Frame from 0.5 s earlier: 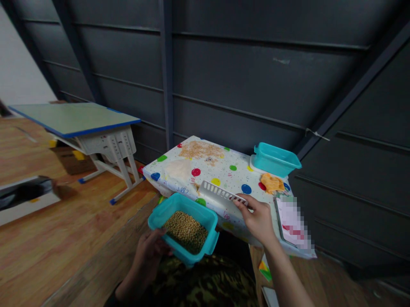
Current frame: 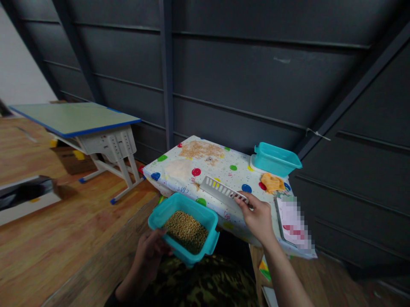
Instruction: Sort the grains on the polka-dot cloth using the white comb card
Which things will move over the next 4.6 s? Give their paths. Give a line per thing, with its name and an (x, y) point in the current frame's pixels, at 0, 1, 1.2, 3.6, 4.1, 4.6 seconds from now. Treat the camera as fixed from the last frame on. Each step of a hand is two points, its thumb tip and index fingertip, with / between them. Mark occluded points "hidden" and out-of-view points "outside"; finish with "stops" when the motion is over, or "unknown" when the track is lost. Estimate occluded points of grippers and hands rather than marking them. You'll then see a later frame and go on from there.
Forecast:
white comb card: (223, 194) (219, 190) (220, 188) (224, 185) (217, 191) (220, 184)
right hand: (236, 196)/(232, 196) (232, 193)/(226, 192) (232, 193)/(227, 192) (234, 183)/(234, 186) (228, 193)/(226, 194) (231, 185)/(229, 186)

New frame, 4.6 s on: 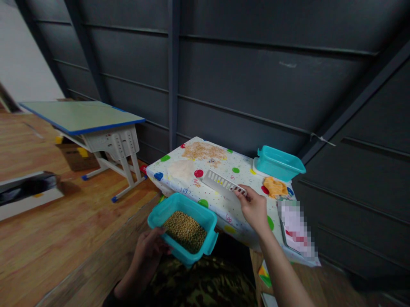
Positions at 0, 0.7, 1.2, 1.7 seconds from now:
white comb card: (223, 186) (221, 190) (215, 203) (216, 184)
right hand: (234, 188)/(232, 189) (231, 191)/(230, 192) (230, 203)/(225, 203) (228, 187)/(224, 186)

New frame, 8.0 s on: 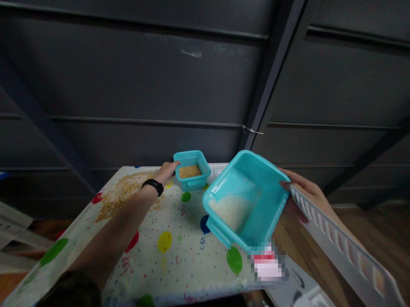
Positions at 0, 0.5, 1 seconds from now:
white comb card: (340, 247) outside (167, 211)
teal container with white rice: (247, 201) outside outside
right hand: (277, 182)/(270, 172) (198, 238)/(195, 223) (175, 190)/(185, 201)

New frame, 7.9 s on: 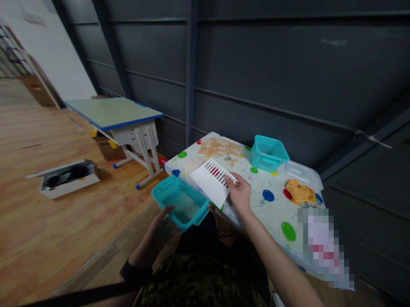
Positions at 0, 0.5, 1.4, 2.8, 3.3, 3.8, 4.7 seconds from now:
white comb card: (212, 181) (208, 179) (231, 174) (221, 185) (223, 184) (222, 183) (212, 183)
right hand: (224, 174)/(224, 175) (220, 171)/(220, 171) (242, 165)/(243, 169) (235, 177)/(234, 179) (236, 175)/(236, 178) (235, 175)/(234, 178) (227, 175)/(227, 176)

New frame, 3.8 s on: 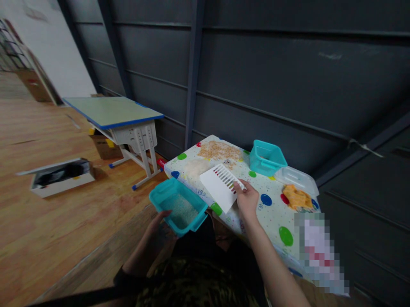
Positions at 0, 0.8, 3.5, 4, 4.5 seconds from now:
white comb card: (221, 186) (211, 186) (210, 190) (228, 172) (219, 154)
right hand: (234, 179)/(233, 181) (226, 178)/(225, 180) (226, 181)/(223, 182) (241, 166)/(240, 169) (226, 155)/(224, 158)

